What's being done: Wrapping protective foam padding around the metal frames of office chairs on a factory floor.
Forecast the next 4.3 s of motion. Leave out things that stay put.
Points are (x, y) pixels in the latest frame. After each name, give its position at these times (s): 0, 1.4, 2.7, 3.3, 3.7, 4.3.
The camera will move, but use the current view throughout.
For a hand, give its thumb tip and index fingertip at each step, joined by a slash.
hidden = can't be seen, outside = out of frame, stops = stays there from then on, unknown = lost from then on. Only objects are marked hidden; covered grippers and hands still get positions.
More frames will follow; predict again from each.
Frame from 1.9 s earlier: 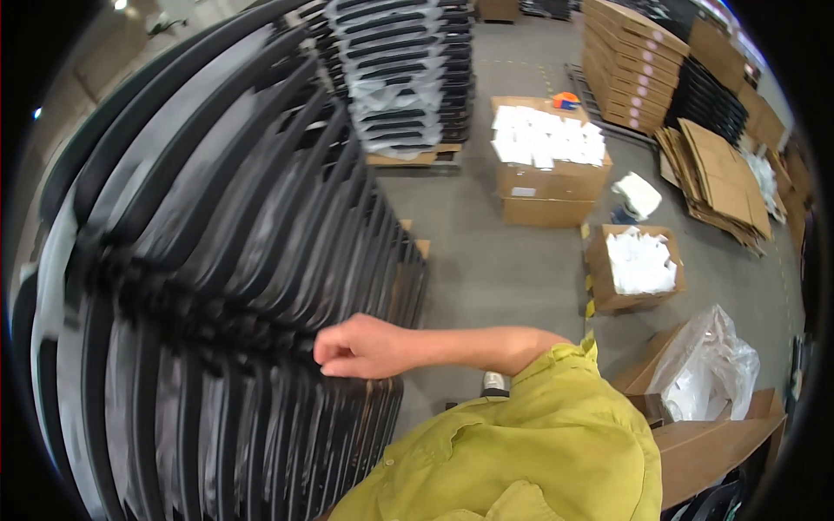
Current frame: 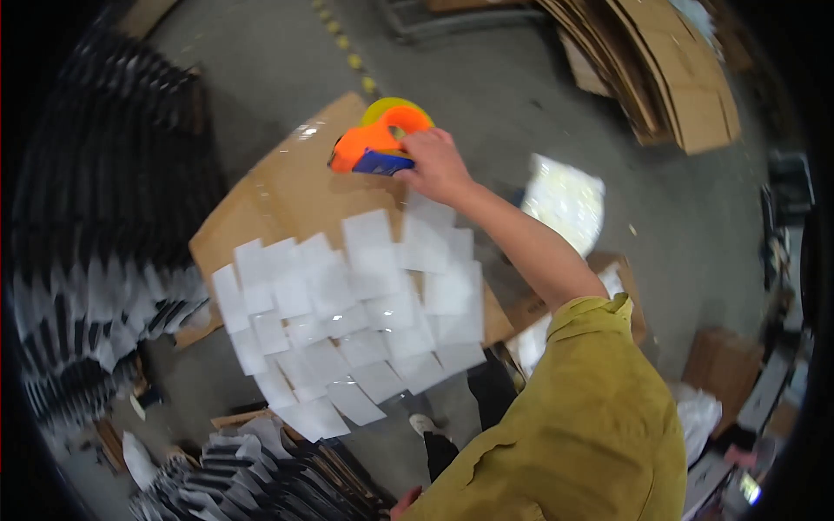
orange and blue tape dispenser: (378, 141) (566, 236) stops
large cardboard box topped with foam sheets: (345, 260) (346, 286) (333, 318) (333, 374) (330, 403) (341, 403)
white foam sheet with tape: hidden (448, 246) (449, 335) (400, 418) (364, 443) (345, 462)
left hand: (414, 483)/(407, 473) (409, 509)/(407, 502) (435, 440)/(419, 432) (348, 475)/(336, 463) (319, 473)/(304, 463) (350, 483)/(351, 480)
right hand: (409, 169)/(407, 149) (499, 313)/(479, 317) (437, 188)/(449, 186) (493, 372)/(506, 372) (468, 445)/(478, 451) (456, 471)/(464, 470)

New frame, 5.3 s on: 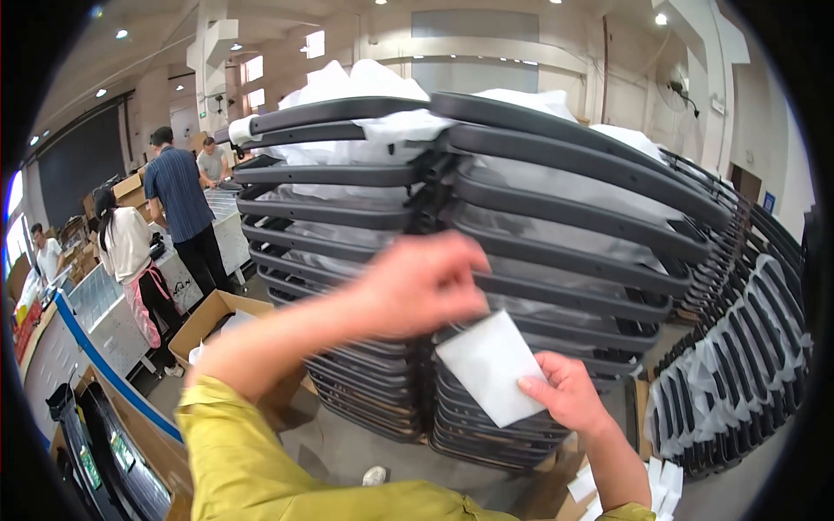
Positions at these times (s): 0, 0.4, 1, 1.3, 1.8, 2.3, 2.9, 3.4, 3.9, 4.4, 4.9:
large cardboard box topped with foam sheets: (612, 492) (612, 492) (612, 492) (612, 492) (612, 492) (612, 492) (612, 492) (612, 492) (612, 492) (625, 510) (623, 515)
white foam sheet with tape: (493, 367) (322, 166) (315, 132) (314, 126) (326, 116) (317, 120) (298, 114) hidden hidden hidden hidden
left hand: (476, 300)/(477, 271) (324, 83)/(324, 85) (324, 99)/(326, 94) (318, 97)/(320, 92) (321, 127)/(314, 114) (315, 122)/(323, 102) (303, 125)/(316, 101) unknown
right hand: (523, 382)/(515, 373) (340, 171)/(334, 172) (313, 166)/(313, 168) (316, 158)/(316, 166) (318, 145)/(318, 152) (314, 155)/(316, 170) (307, 98)/(305, 107) (360, 292)/(359, 303) (533, 520)/outside outside outside

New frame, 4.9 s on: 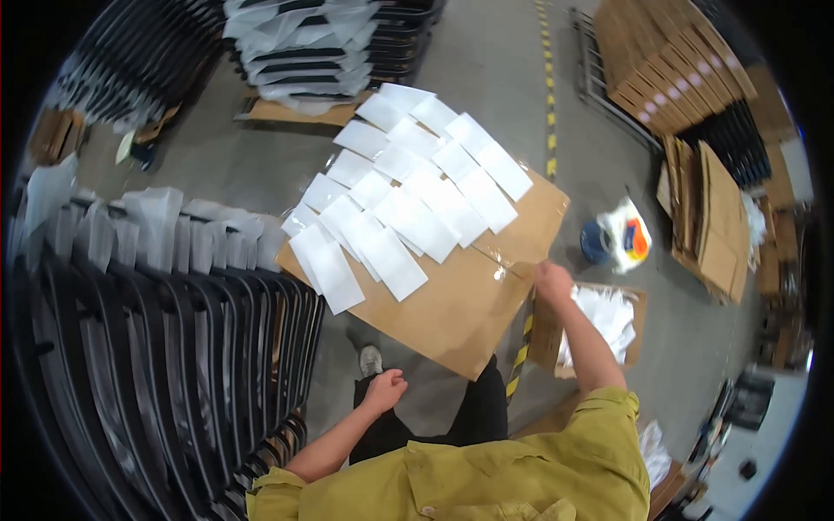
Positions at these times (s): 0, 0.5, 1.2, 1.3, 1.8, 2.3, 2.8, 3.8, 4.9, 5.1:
large cardboard box topped with foam sheets: (424, 228) (423, 232) (419, 278) (416, 288) (405, 315) (394, 327) stops
white foam sheet with tape: (486, 199) (485, 205) (484, 296) (476, 306) (452, 347) (459, 338) (442, 345) hidden hidden hidden
left hand: (405, 385)/(399, 373) (449, 367)/(430, 359) (350, 371)/(324, 355) (340, 370)/(316, 353) (308, 369)/(285, 348) (327, 450)/(315, 434) (347, 491)/(336, 479) unknown
right hand: (536, 267)/(542, 270) (559, 197)/(562, 202) (543, 337)/(547, 351) (532, 352)/(535, 367) (486, 406)/(492, 415) (442, 364)/(428, 353) (429, 378)/(428, 375) unknown

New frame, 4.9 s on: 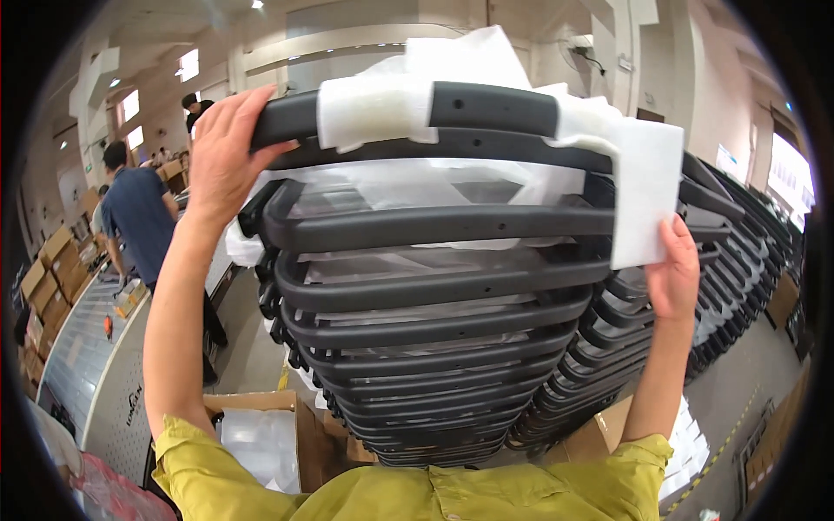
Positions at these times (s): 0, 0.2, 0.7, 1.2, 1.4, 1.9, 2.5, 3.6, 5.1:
white foam sheet with tape: (586, 126) (581, 110) (565, 112) (565, 112) (565, 112) (565, 112) (565, 112) (537, 72) (534, 96)
white foam sheet with tape: (646, 193) (629, 188) (588, 207) (600, 204) (593, 204) (616, 194) (516, 259) (458, 268) (457, 244)
black curved metal chair frame: (476, 107) (479, 95) (460, 103) (460, 103) (460, 103) (460, 103) (460, 103) (435, 59) (425, 87)
left hand: (281, 142)/(270, 84) (294, 127)/(283, 71) (359, 222)/(347, 200) (386, 210)/(366, 202) (392, 211)/(373, 201) (387, 225)/(366, 201) (384, 237)/(368, 209) (273, 94)/(253, 60) (250, 139)/(247, 109)
right hand: (665, 224)/(654, 206) (651, 215)/(638, 198) (608, 225)/(595, 207) (618, 221)/(607, 204) (615, 220)/(603, 204) (628, 212)/(618, 193) (557, 258)/(553, 245) (511, 257)/(507, 244) (507, 244)/(509, 239)

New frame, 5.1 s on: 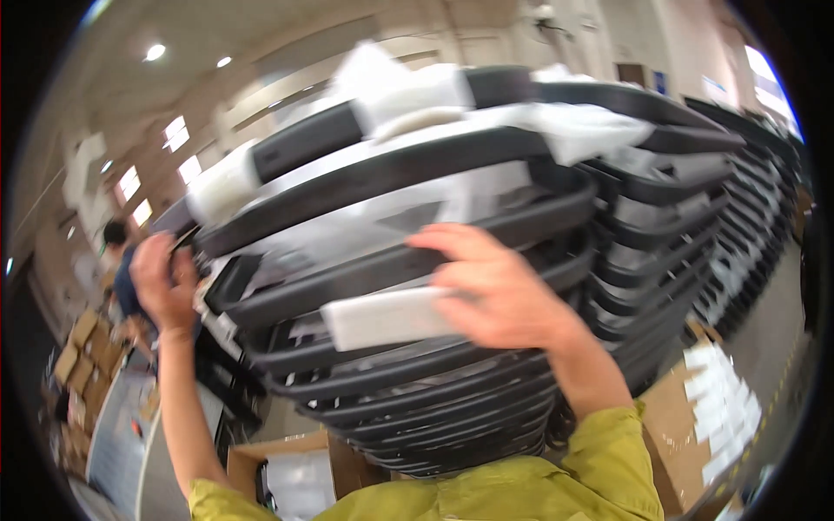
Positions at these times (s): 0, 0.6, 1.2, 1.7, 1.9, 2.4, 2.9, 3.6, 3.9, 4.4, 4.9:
white foam sheet with tape: (388, 318) (446, 281) (450, 244) (377, 110) (371, 110) (324, 135) (338, 167) (313, 331) (277, 281) (263, 267) (256, 272)
black curved metal chair frame: (339, 186) (339, 186) (339, 186) (310, 202) (321, 194) (292, 210) (276, 223) (312, 218) (318, 217) (306, 221) (306, 221)
left hand: (184, 253)/(165, 234) (222, 227)/(219, 215) (187, 244)/(178, 228) (240, 268)/(235, 238) (268, 241)/(249, 209) (240, 209)/(234, 215) (210, 201)/(224, 211) (239, 220)/(233, 225) (242, 223)/(241, 220) (227, 225)/(235, 218) (223, 229)/(232, 222)
right hand: (449, 300)/(451, 293) (493, 283)/(481, 271) (487, 258)/(470, 240) (401, 144)/(379, 135) (399, 137)/(389, 125) (372, 157)/(358, 142) (398, 178)/(390, 168) (339, 346)/(335, 325) (298, 292)/(297, 268) (299, 338)/(297, 331) (320, 334)/(333, 319)

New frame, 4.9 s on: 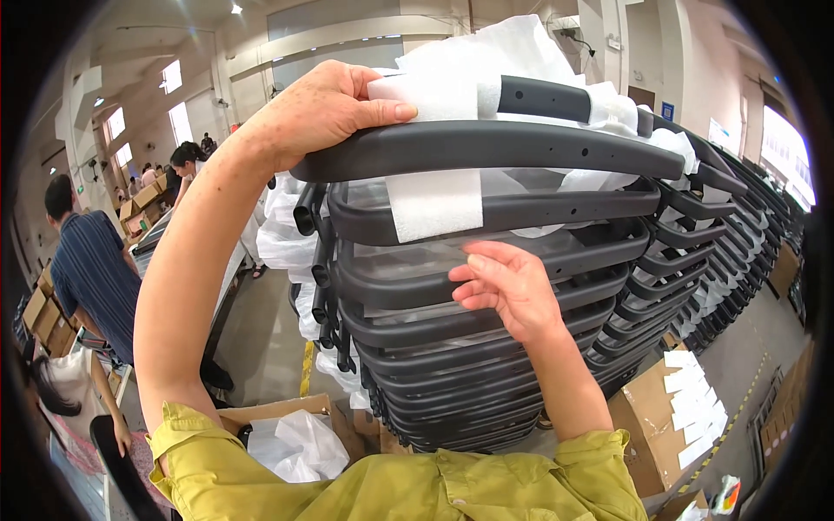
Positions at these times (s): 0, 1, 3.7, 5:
white foam sheet with tape: (433, 176) (446, 153) hidden (449, 142)
white foam sheet with tape: hidden hidden (681, 370) (609, 185)
left hand: (424, 113)/(404, 116) (427, 177)/(415, 131) (589, 384)/(586, 359) (605, 135)/(573, 143)
right hand: (473, 261)/(463, 253) (455, 236)/(443, 253) (669, 382)/(665, 380) (618, 193)/(597, 169)

